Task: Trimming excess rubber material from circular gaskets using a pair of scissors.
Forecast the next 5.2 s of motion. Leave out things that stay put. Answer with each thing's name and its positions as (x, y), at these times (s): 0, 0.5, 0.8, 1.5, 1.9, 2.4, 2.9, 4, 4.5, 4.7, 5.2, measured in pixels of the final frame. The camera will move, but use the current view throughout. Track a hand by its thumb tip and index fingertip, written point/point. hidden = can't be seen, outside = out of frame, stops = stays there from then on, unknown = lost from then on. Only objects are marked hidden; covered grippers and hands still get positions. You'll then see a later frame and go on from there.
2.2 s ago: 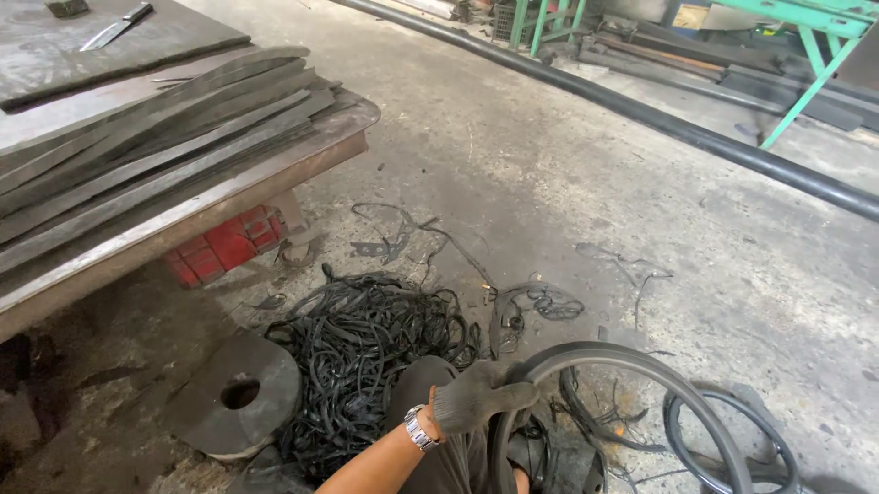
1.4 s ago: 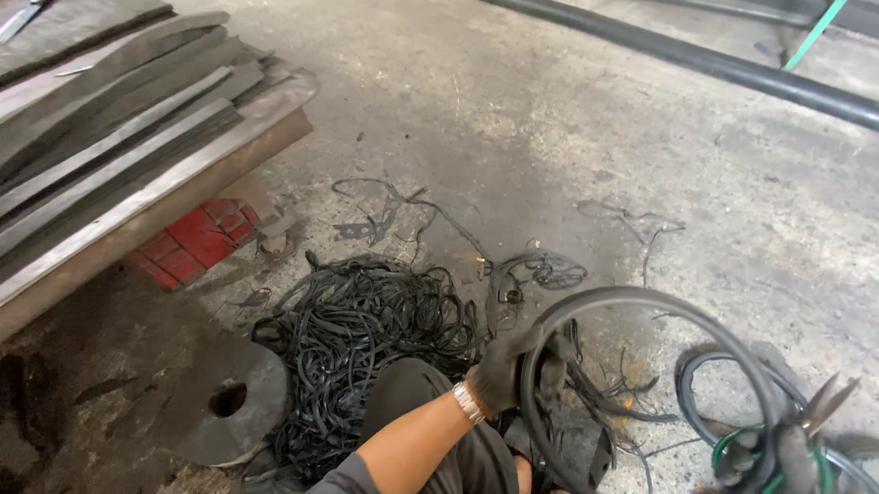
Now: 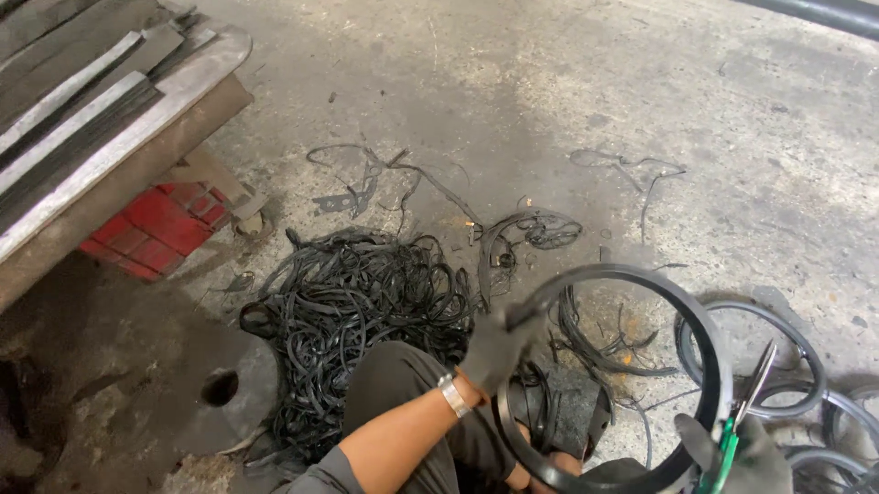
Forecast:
green-handled scissors: (735, 419) (730, 419) (726, 430) (735, 428) (747, 427) (754, 412) (679, 398) hidden outside outside outside
black rubber ring gasket: (608, 381) (603, 372) (605, 369) (590, 374) (600, 377) (604, 358) (545, 351) outside outside outside hidden
left hand: (541, 317)/(539, 319) (530, 320)/(533, 315) (530, 330)/(531, 314) (520, 346)/(519, 326) (583, 397)/(581, 382) (617, 464)/(625, 439) (580, 438)/(584, 435) unknown
right hand: (687, 421)/(712, 427) (682, 420)/(701, 421) (682, 422)/(695, 419) (681, 426)/(696, 421) (688, 426)/(695, 416) (696, 420)/(697, 397) (638, 410)/(646, 404) unknown

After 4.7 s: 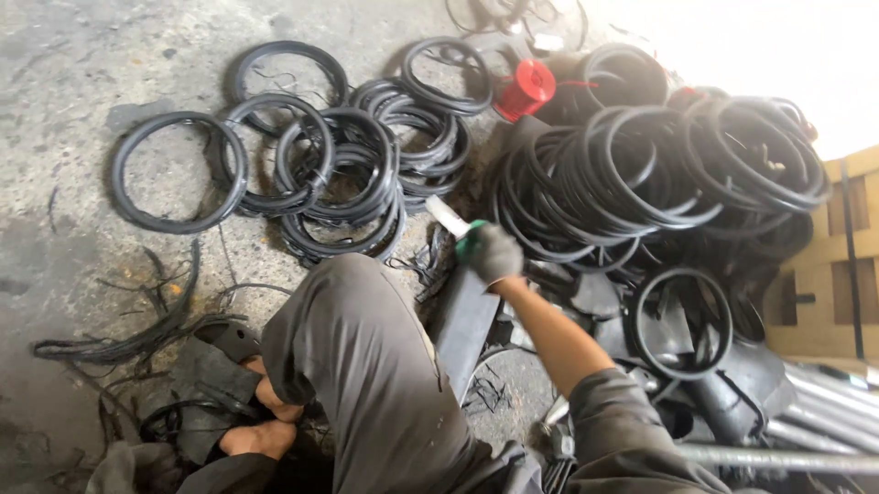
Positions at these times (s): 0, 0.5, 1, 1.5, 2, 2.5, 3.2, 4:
green-handled scissors: (460, 229) (352, 261) (348, 238) (301, 223) (307, 211) (321, 224) (249, 153) (46, 461)
black rubber ring gasket: (272, 154) (272, 154) (272, 154) (272, 154) (292, 154) (308, 158) (295, 195) outside
right hand: (472, 244)/(477, 236) (370, 264)/(372, 264) (351, 251)/(371, 243) (313, 231)/(318, 211) (329, 211)/(323, 198) (336, 225)/(342, 214) (259, 173)/(279, 143) outside/(92, 469)

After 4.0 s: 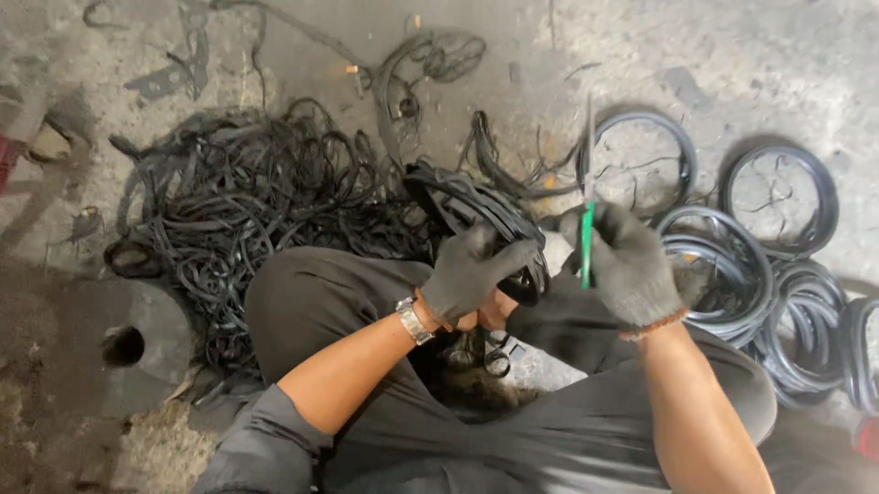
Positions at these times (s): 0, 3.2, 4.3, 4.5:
green-handled scissors: (588, 206) (577, 254) (699, 258) (786, 292)
black rubber ring gasket: (477, 231) (580, 205) (543, 226) (518, 235)
left hand: (530, 251)/(498, 259) (541, 261)/(543, 249) (541, 248)/(553, 234) (512, 223)/(526, 215)
right hand: (570, 218)/(564, 227) (582, 297)/(605, 282) (643, 288)/(639, 297) (722, 309)/(703, 306)

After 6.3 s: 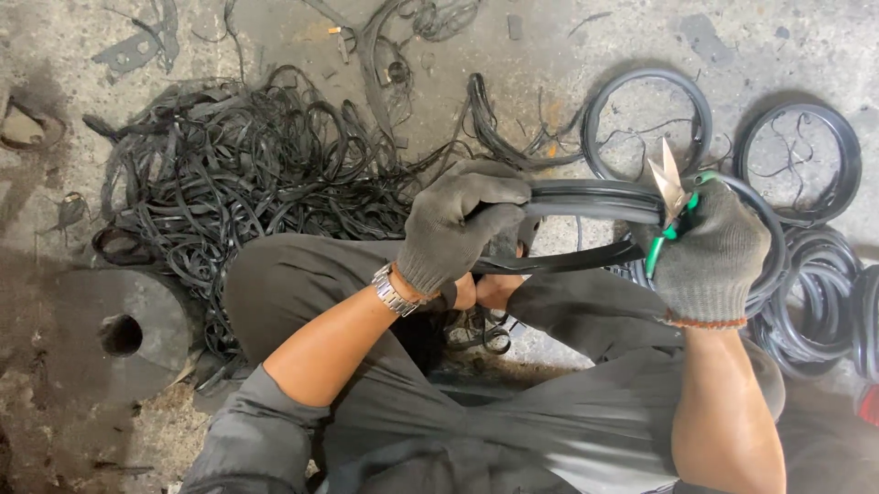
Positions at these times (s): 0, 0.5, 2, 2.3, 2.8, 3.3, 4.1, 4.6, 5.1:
green-handled scissors: (672, 209) (660, 200) (576, 249) (648, 229) outside outside (835, 229) (841, 268) (822, 269)
black rubber ring gasket: (570, 226) (544, 230) (473, 229) (529, 209) (745, 165) (804, 173) (648, 188) (688, 153) (674, 231)
left hand: (517, 212)/(520, 189) (486, 159)/(483, 158) (526, 245)/(524, 249) (492, 199)/(487, 209) (143, 134)/(180, 117) (453, 157)/(428, 153) (592, 301)/(587, 298) (249, 79)/(290, 91) (287, 104)/(266, 111)
right hand: (628, 216)/(678, 211) (614, 219)/(660, 217) (546, 283)/(568, 254) (607, 238)/(628, 232) outside outside (805, 238)/(760, 209) (766, 228)/(716, 226) (742, 235)/(683, 235)

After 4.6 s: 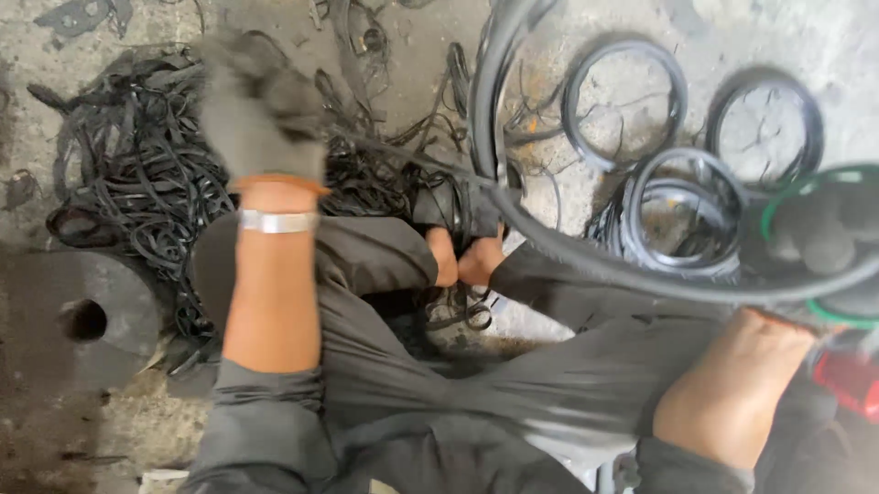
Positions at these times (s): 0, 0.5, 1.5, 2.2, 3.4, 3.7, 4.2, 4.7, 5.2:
green-handled scissors: (831, 247) (811, 248) (621, 207) (663, 190) outside outside (746, 246) (688, 253) (691, 256)
black rubber ring gasket: (680, 130) (664, 211) (508, 223) (511, 211) (809, 115) (815, 153) (580, 210) (564, 226) (562, 233)
left hand: (212, 52)/(258, 65) (256, 80)/(233, 88) (492, 172)/(515, 107) (561, 156)/(550, 173) (138, 286)/(120, 306) (157, 216)/(133, 255) (523, 158)/(521, 107) (469, 135)/(476, 144) (518, 189)/(517, 168)
right hand: (758, 207)/(707, 205) (733, 214)/(673, 215) (570, 236)/(579, 227) (610, 221)/(594, 222) outside/(869, 234) outside (685, 265)/(673, 204) (639, 272)/(644, 207) (629, 282)/(644, 211)

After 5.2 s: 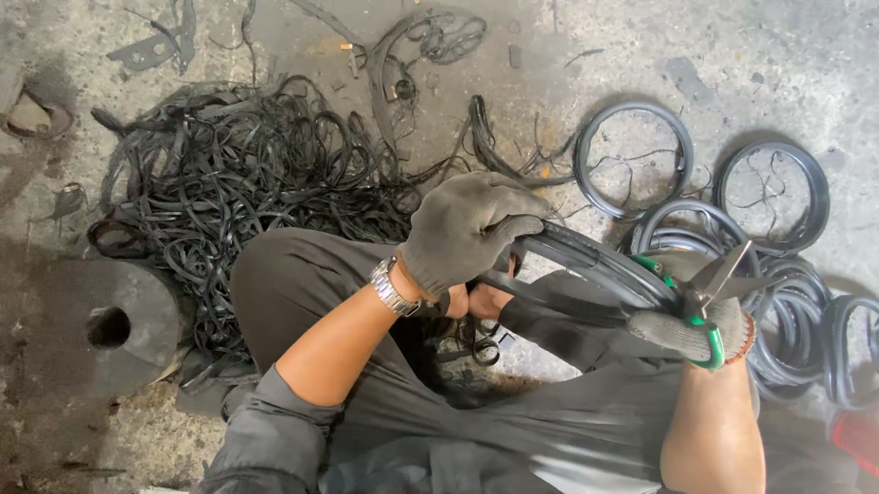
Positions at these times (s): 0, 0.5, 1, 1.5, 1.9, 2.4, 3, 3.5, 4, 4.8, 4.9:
green-handled scissors: (696, 302) (746, 292) (824, 332) (722, 251) (668, 238) (681, 212) outside (847, 259) (832, 263) outside (878, 281)
black rubber ring gasket: (577, 272) (582, 263) (708, 254) (576, 246) (574, 249) (589, 222) (743, 232) (723, 247) (708, 244) (770, 259) (768, 251)
left hand: (541, 229)/(541, 211) (448, 163)/(451, 165) (206, 164)/(182, 184) (420, 223)/(417, 201) (598, 270)/(628, 258) (643, 283)/(587, 274) (330, 260)/(315, 270) (307, 205)/(289, 194) (665, 321)/(673, 290) unknown
right hand: (637, 323)/(652, 257) (655, 310)/(682, 241) (686, 304)/(692, 246) (714, 267)/(687, 233) (664, 245)/(623, 241) (676, 208)/(616, 210) outside/(872, 259) (854, 230)/(839, 210) (831, 228)/(810, 202) outside outside

